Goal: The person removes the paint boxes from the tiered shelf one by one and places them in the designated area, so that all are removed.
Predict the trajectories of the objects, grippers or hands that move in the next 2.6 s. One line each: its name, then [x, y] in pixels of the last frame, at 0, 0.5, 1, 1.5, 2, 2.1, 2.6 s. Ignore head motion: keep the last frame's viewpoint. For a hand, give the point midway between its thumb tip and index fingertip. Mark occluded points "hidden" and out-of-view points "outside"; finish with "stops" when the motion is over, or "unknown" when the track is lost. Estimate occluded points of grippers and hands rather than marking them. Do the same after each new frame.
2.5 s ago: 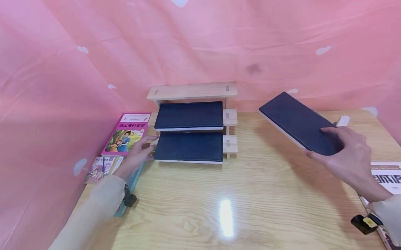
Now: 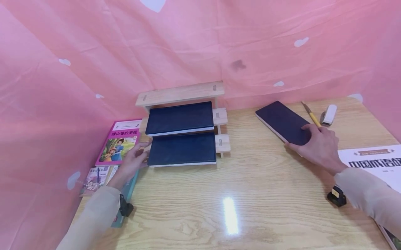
right hand: [302, 137] [300, 138] [293, 129] [256, 116] [214, 121] [210, 121] [198, 124]

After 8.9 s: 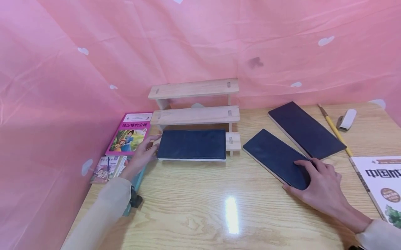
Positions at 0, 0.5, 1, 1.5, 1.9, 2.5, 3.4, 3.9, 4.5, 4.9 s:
right hand: [296, 175] [297, 177] [288, 167] [256, 161] [238, 155] [220, 150] [210, 150] [209, 149] [210, 151] [213, 154]

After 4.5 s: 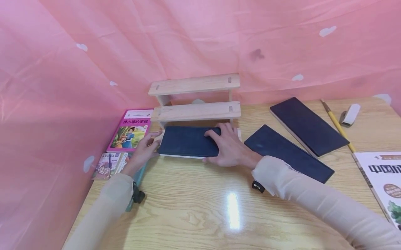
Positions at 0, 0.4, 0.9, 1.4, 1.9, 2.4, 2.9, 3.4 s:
dark navy rectangular paint box: [192, 142] [196, 144] [201, 150] [211, 155] [223, 166] [236, 179] [236, 181] [233, 182]
right hand: [210, 147] [213, 151] [221, 158] [232, 165] [245, 178] [257, 192] [256, 194] [253, 194]

